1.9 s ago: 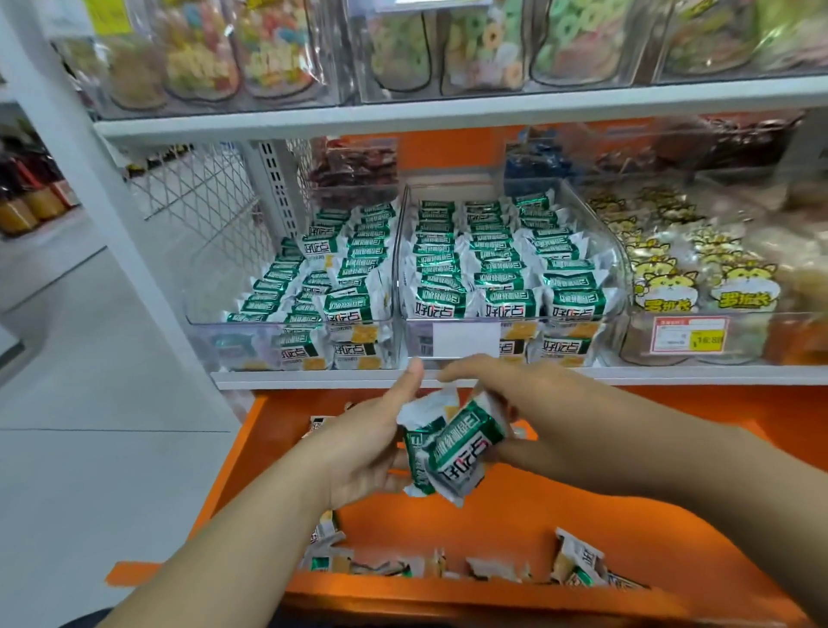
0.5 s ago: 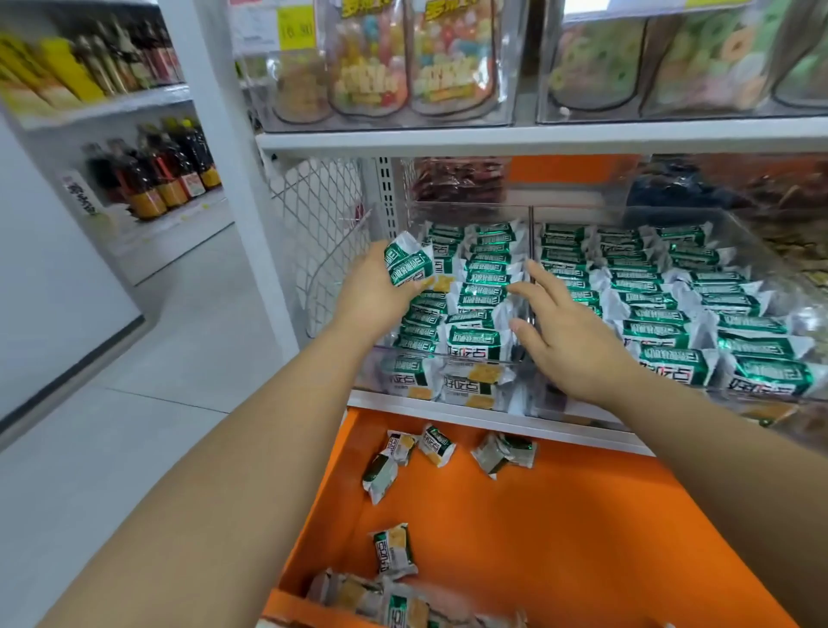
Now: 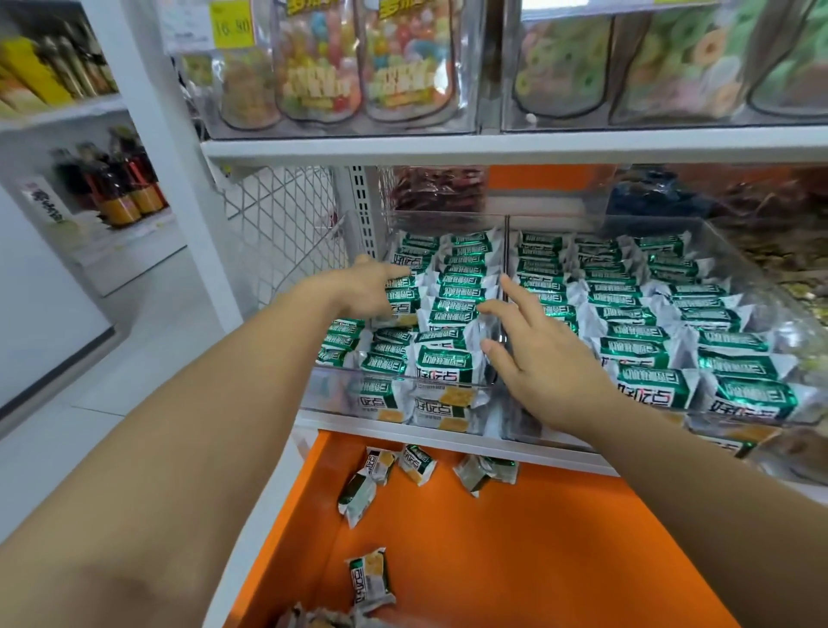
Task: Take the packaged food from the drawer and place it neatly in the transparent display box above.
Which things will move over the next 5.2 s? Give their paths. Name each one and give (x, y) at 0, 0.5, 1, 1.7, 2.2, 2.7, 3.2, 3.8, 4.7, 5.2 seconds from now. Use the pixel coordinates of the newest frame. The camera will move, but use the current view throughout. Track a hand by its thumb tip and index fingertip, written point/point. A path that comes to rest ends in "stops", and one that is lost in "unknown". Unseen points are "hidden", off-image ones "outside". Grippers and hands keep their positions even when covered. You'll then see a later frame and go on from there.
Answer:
bunch of green and white cracker packets: (402, 295) (403, 291) (404, 280) (419, 287) stops
green and white cracker packet: (471, 474) (471, 474) (471, 474) (471, 474) (463, 470) (433, 516) (432, 525) (409, 544) (414, 556) (387, 489)
green and white cracker packet: (499, 467) (499, 467) (499, 467) (499, 467) (499, 467) (499, 467) (469, 504) (445, 553) (430, 566) (407, 491)
left hand: (386, 314)/(411, 261) (399, 289)/(418, 265) (409, 295)/(416, 259) (317, 475)/(336, 465) (314, 508)/(334, 492) (319, 501)/(337, 487) (319, 501)/(336, 487) (322, 500)/(338, 486) (324, 501)/(337, 485) (306, 447)/(307, 431)
right hand: (479, 336)/(472, 303) (479, 336)/(472, 304) (479, 338)/(472, 303) (443, 516)/(432, 503) (463, 491)/(477, 442) (433, 567)/(428, 523) (460, 526)/(466, 491) (441, 572)/(432, 525) (405, 580)/(416, 532) (356, 548)/(362, 471)

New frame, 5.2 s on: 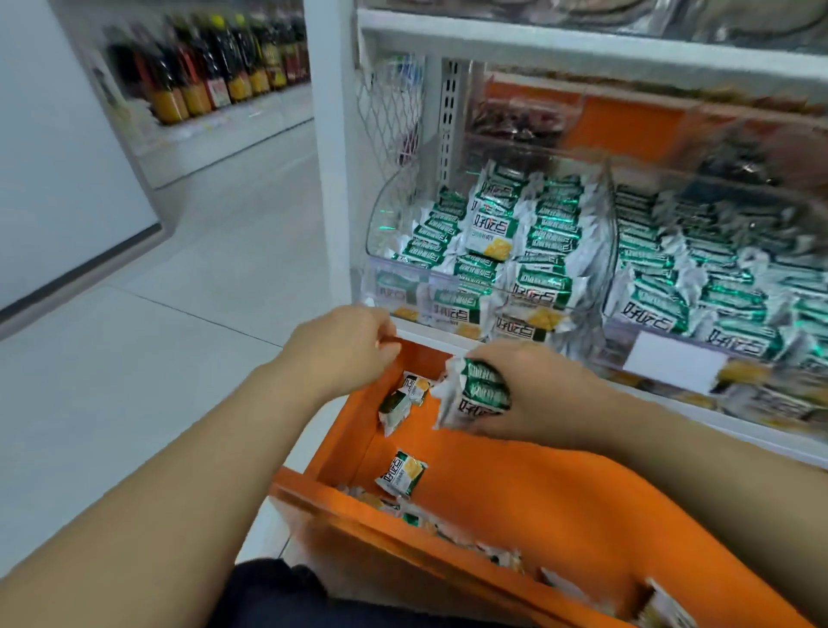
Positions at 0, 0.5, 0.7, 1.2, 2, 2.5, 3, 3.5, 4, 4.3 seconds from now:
green and white cracker packet: (466, 388) (460, 200) (477, 229) (471, 236) (477, 232) (488, 222) stops
green and white cracker packet: (475, 398) (465, 210) (476, 239) (471, 246) (478, 248) (489, 246) stops
green and white cracker packet: (402, 474) (402, 474) (402, 474) (402, 474) (402, 474) (402, 474) (402, 474) (416, 476) (406, 458) (421, 467)
green and white cracker packet: (395, 410) (395, 410) (395, 410) (395, 410) (395, 410) (395, 410) (395, 410) (395, 410) (404, 444) (416, 455)
left hand: (400, 337)/(395, 326) (402, 280)/(409, 224) (404, 286)/(406, 236) (415, 291)/(406, 237) (414, 295)/(407, 240) (387, 282)/(379, 261) (364, 391)/(370, 374) (366, 377)/(371, 369) (371, 380)/(377, 361) (373, 383)/(377, 363)
right hand: (450, 424)/(452, 366) (447, 236)/(464, 160) (461, 257)/(459, 191) (458, 249)/(450, 187) (487, 245)/(484, 223) (463, 275)/(456, 252) (429, 453)/(403, 438) (420, 474)/(405, 449) (419, 469)/(400, 431) (424, 483)/(408, 446)

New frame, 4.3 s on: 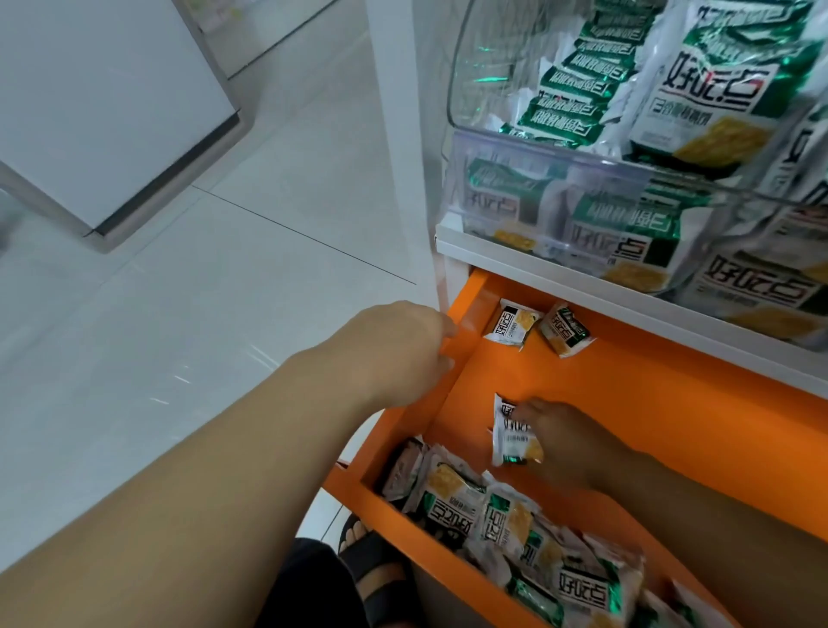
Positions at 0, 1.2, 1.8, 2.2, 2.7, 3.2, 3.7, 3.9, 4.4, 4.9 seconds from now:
green and white cracker packet: (515, 435) (749, 305) (699, 80) (659, 98) (681, 115) (676, 151) stops
green and white cracker packet: (508, 417) (721, 265) (714, 43) (699, 35) (730, 47) (711, 72) (705, 86) stops
green and white cracker packet: (564, 330) (564, 330) (564, 330) (564, 330) (564, 330) (564, 330) (564, 330) (564, 330) (566, 328) (541, 372)
left hand: (455, 343)/(463, 310) (486, 254)/(488, 242) (505, 241)/(527, 80) (518, 248)/(531, 80) (523, 252)/(528, 85) (520, 246)/(528, 85) (490, 254)/(467, 137) (442, 340)/(447, 298) (426, 343)/(461, 301) (436, 344)/(464, 283)
right hand: (517, 457)/(500, 405) (652, 359)/(768, 251) (647, 147)/(721, 45) (655, 195)/outside (587, 229)/(654, 71) (641, 77)/(761, 11) (626, 242)/(608, 190) (566, 393)/(546, 376) (541, 379)/(552, 323) (534, 384)/(537, 345)

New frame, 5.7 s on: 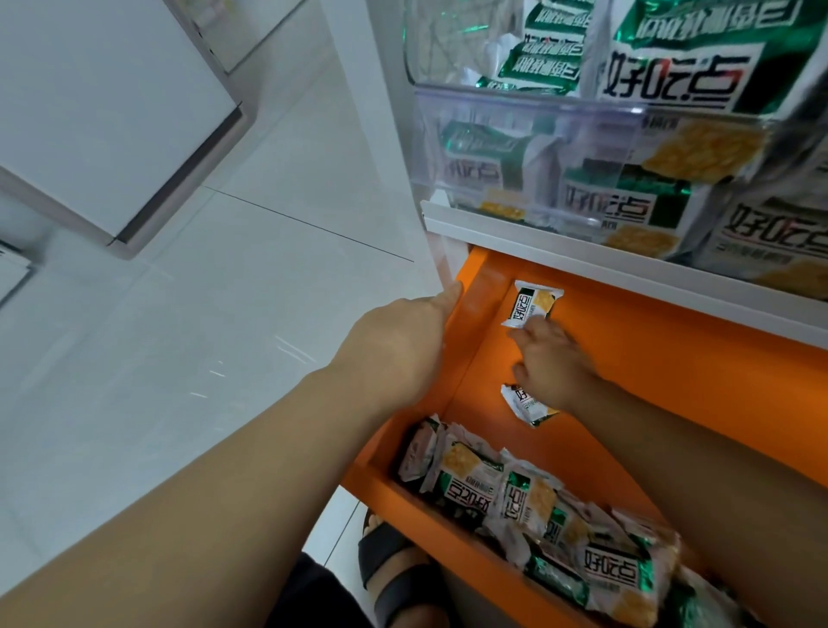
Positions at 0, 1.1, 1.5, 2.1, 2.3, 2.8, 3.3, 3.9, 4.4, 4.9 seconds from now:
green and white cracker packet: (528, 404) (531, 429) (537, 438) (601, 435) (649, 452) hidden outside outside outside outside
green and white cracker packet: (532, 306) (542, 425) (534, 413) (596, 406) (659, 402) hidden outside outside outside outside
left hand: (428, 323)/(459, 256) (432, 321)/(458, 254) (430, 325)/(458, 259) (503, 418)/(531, 301) (574, 529)/(631, 286) unknown
right hand: (512, 359)/(508, 322) (542, 442)/(512, 393) (539, 455)/(521, 381) (586, 468)/(584, 376) (585, 529)/(592, 332) unknown

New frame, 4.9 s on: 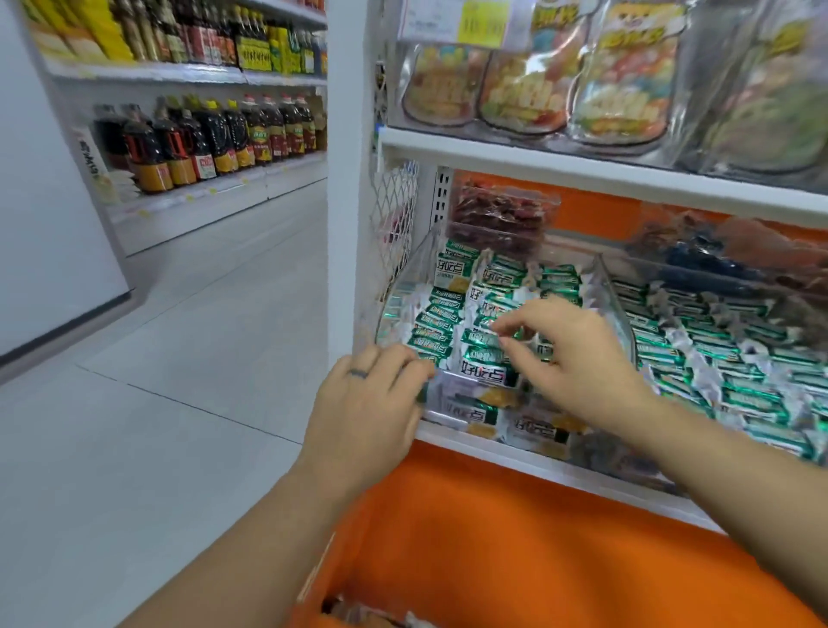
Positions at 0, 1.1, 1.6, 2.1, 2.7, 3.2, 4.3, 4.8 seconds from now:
pair of green and white cracker packets: outside outside outside outside (517, 582) (656, 597) (727, 588) (762, 588)
green and white cracker packet: outside outside outside outside (605, 625) outside outside outside
left hand: (411, 393)/(425, 365) outside outside outside (525, 566)/(514, 563) (640, 566)/(637, 548) (744, 570)/(714, 551) (764, 566)/(718, 512)
right hand: (503, 337)/(491, 329) outside outside outside (612, 614)/(619, 602) outside outside/(819, 560) outside

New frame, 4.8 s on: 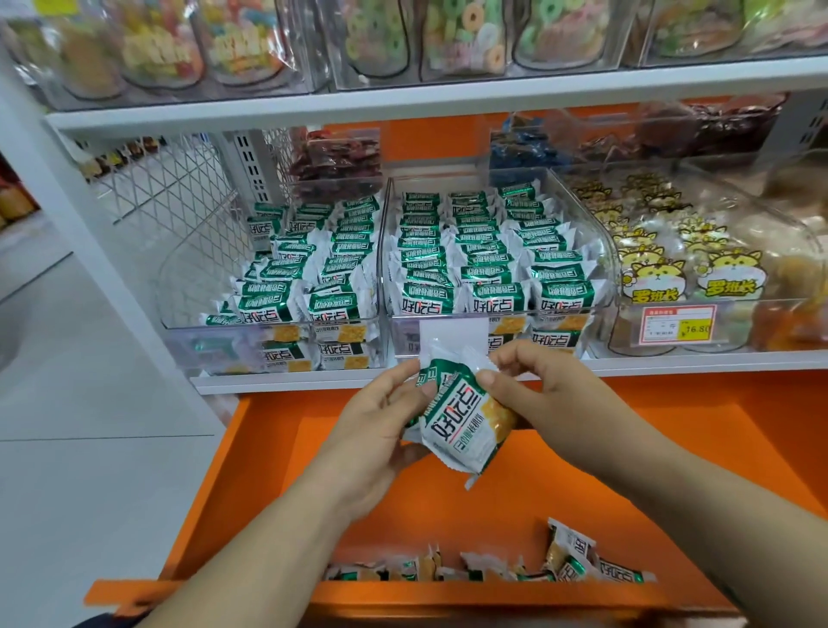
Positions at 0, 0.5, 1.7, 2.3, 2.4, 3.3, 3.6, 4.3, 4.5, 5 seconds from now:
pair of green and white cracker packets: (435, 404) (421, 399) (251, 230) (264, 241) (263, 242) (256, 241) (243, 243) stops
green and white cracker packet: (463, 417) (444, 412) (247, 242) (260, 256) (259, 257) (252, 255) (241, 257) stops
left hand: (438, 389)/(438, 362) (458, 418)/(430, 330) (253, 252)/(253, 176) (246, 258)/(262, 203) (256, 258)/(255, 204) (229, 247)/(260, 197) (284, 273)/(290, 249) (282, 293)/(296, 277) (249, 390)/(273, 388) (230, 447)/(250, 432)
right hand: (475, 365)/(477, 383) (447, 359)/(461, 376) (334, 255)/(340, 231) (332, 255)/(339, 234) (333, 256)/(339, 234) (331, 254)/(338, 234) (328, 247)/(324, 251) (334, 310)/(341, 309) (348, 394)/(346, 395) (324, 517)/(312, 497)

